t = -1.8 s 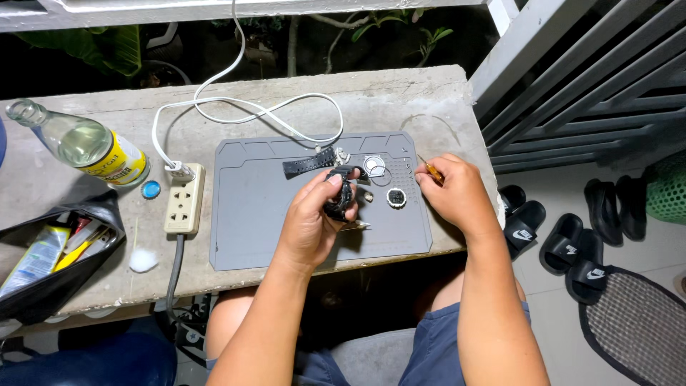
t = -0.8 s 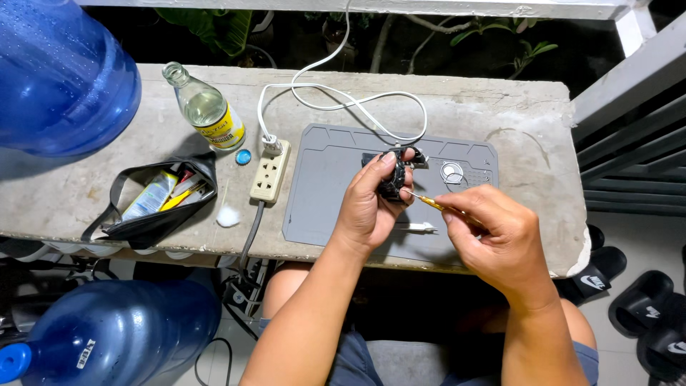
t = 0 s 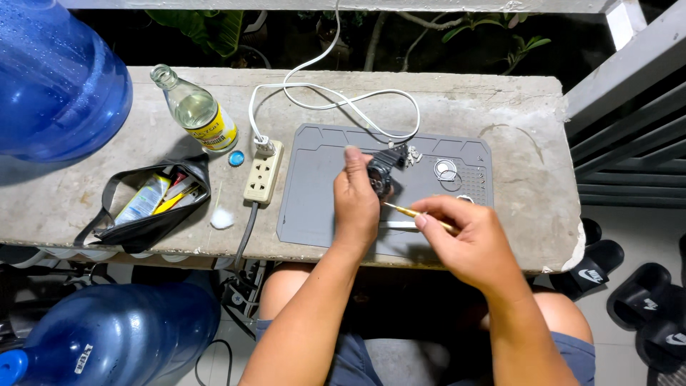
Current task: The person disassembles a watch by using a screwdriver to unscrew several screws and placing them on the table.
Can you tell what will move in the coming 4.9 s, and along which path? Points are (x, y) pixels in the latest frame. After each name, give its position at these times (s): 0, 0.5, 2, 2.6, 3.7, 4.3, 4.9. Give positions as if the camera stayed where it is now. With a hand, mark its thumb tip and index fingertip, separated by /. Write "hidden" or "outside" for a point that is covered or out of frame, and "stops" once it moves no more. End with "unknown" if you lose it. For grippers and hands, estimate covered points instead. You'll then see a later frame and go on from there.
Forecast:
black wristwatch: (381, 175) (377, 171) (380, 179) (387, 180) (397, 183) stops
small gold screwdriver: (418, 217) (399, 215) (414, 219) (421, 219) (423, 218) stops
left hand: (348, 149)/(384, 167) (340, 151)/(371, 168) (349, 164)/(371, 171) (358, 164)/(383, 182) (370, 164)/(401, 175) (373, 163)/(396, 183) (377, 165)/(394, 185)
right hand: (422, 220)/(408, 209) (406, 225)/(393, 216) (411, 220)/(421, 234) (417, 221)/(427, 225) (429, 223)/(454, 241) (424, 229)/(435, 222) (431, 223)/(434, 223)

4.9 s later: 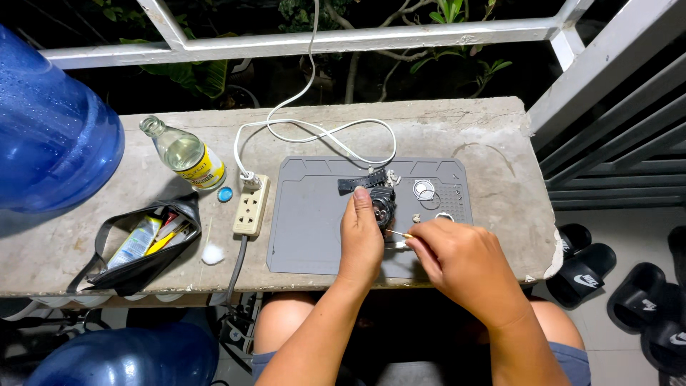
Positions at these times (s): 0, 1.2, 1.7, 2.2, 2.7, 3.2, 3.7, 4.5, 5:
black wristwatch: (382, 207) (386, 207) (383, 208) (373, 205) (372, 204) (373, 202) (332, 185) (325, 186) (331, 186)
small gold screwdriver: (407, 236) (420, 222) (414, 223) (413, 209) (414, 211) (420, 201) (488, 186) (386, 263) (426, 218)
left hand: (358, 191)/(377, 208) (362, 195)/(379, 213) (352, 195)/(384, 204) (343, 191)/(381, 195) (344, 191)/(383, 195) (339, 187)/(381, 192) (300, 173)/(335, 177) (297, 172)/(323, 183) (302, 172)/(326, 184)
right hand: (412, 242)/(415, 242) (402, 230)/(400, 231) (396, 225)/(394, 224) (396, 205)/(390, 206) (396, 205)/(391, 205) (396, 201)/(393, 200) (462, 186)/(457, 183) (390, 269)/(397, 268) (423, 227)/(416, 223)

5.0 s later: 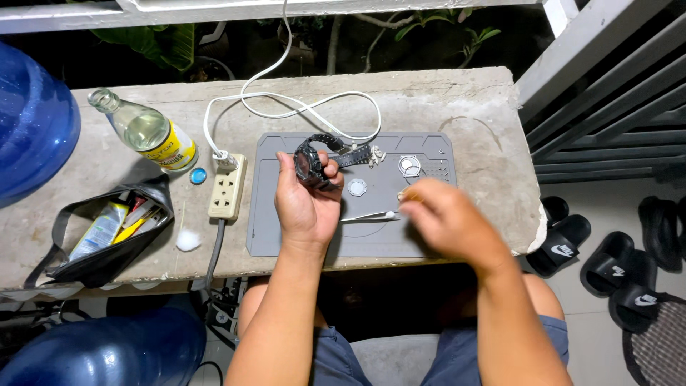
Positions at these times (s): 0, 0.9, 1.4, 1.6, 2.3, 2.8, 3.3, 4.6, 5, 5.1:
black wristwatch: (310, 165) (340, 171) (299, 156) (302, 157) (317, 160) (370, 178) (385, 179) stops
small gold screwdriver: (411, 196) (453, 159) (341, 240) (342, 225) (360, 200) (373, 204) (390, 208) stops
metal tweezers: (367, 217) (367, 217) (367, 217) (342, 222) (357, 213) (356, 220) (354, 227) hidden hidden hidden
left hand: (277, 150)/(305, 162) (311, 155)/(335, 164) (266, 146)/(293, 149) (270, 146)/(298, 149) (289, 145)/(315, 148) (352, 163)/(360, 173) (379, 181)/(377, 172) (376, 181)/(374, 168) stops
right hand: (407, 206)/(400, 202) (456, 165)/(446, 154) (359, 240)/(356, 240) (363, 227)/(363, 225) (375, 196)/(372, 186) (383, 195)/(386, 174) (398, 187)/(398, 178) (404, 181)/(406, 179) stops

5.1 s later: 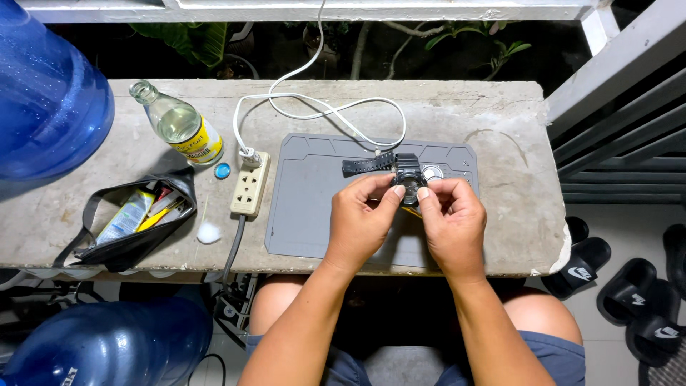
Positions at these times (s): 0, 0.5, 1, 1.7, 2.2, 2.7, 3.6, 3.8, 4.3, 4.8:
black wristwatch: (409, 188) (411, 187) (410, 190) (406, 188) (407, 203) (420, 203) (422, 207) (421, 206) (427, 220) (427, 216)
left hand: (397, 187)/(395, 175) (401, 188)/(400, 175) (399, 186)/(401, 176) (392, 183)/(396, 175) (404, 191)/(414, 188) (409, 199)/(412, 199) (410, 203)/(416, 205) (409, 202)/(416, 204) (415, 206)/(419, 207) (413, 204)/(419, 200)
right hand: (424, 189)/(427, 187) (427, 185)/(427, 178) (429, 185)/(426, 181) (428, 186)/(419, 185) (434, 184)/(432, 181) (442, 181)/(449, 172) (443, 187)/(440, 182) (441, 188)/(436, 181) (439, 194)/(432, 186) (441, 189)/(437, 181)

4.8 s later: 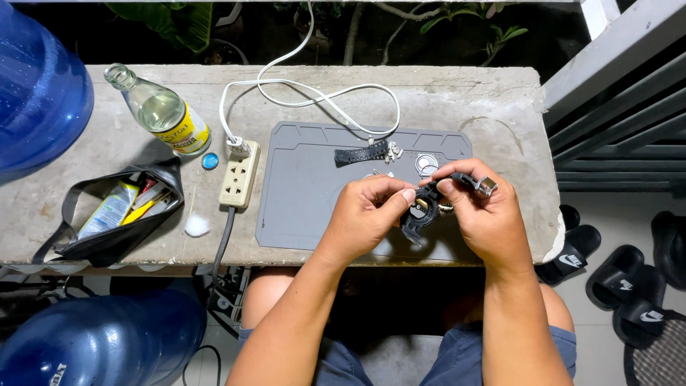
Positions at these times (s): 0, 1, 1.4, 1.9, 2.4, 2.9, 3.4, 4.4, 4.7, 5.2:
black wristwatch: (422, 206) (431, 203) (428, 202) (420, 202) (419, 209) (417, 209) (415, 211) (401, 197) stops
left hand: (408, 194)/(414, 190) (412, 208)/(417, 198) (411, 210)/(413, 201) (398, 199)/(408, 198) (409, 199)/(419, 195) (408, 198)/(419, 195) (406, 198)/(417, 197) (395, 174)/(396, 176) stops
right hand: (437, 178)/(433, 170) (441, 178)/(436, 170) (438, 175)/(434, 165) (436, 181)/(435, 171) (436, 180)/(436, 172) (433, 176)/(438, 173) (433, 176)/(439, 175) (420, 190)/(417, 184) (418, 198)/(416, 193) (418, 201)/(420, 197)

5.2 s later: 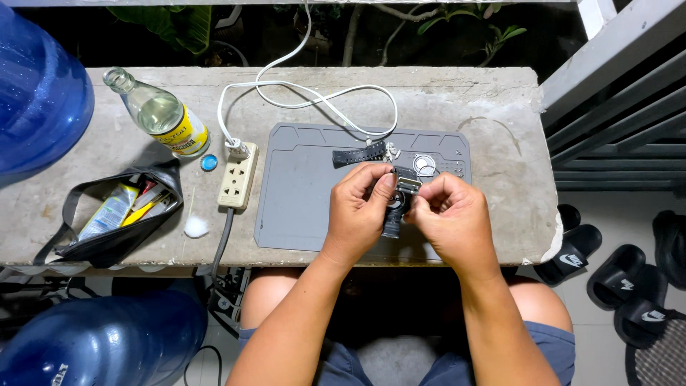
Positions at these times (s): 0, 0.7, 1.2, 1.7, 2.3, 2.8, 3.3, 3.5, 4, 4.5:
black wristwatch: (400, 198) (396, 199) (399, 201) (396, 203) (389, 205) (396, 205) (388, 203) (384, 207) (396, 195) (391, 195)
left hand: (388, 172)/(396, 174) (390, 174)/(399, 172) (392, 177)/(402, 178) (392, 177)/(399, 175) (391, 176)/(400, 178) (395, 179)/(402, 180) (388, 175)/(398, 174) (390, 180)/(402, 179) (411, 212)/(408, 165) (404, 204)/(409, 165)

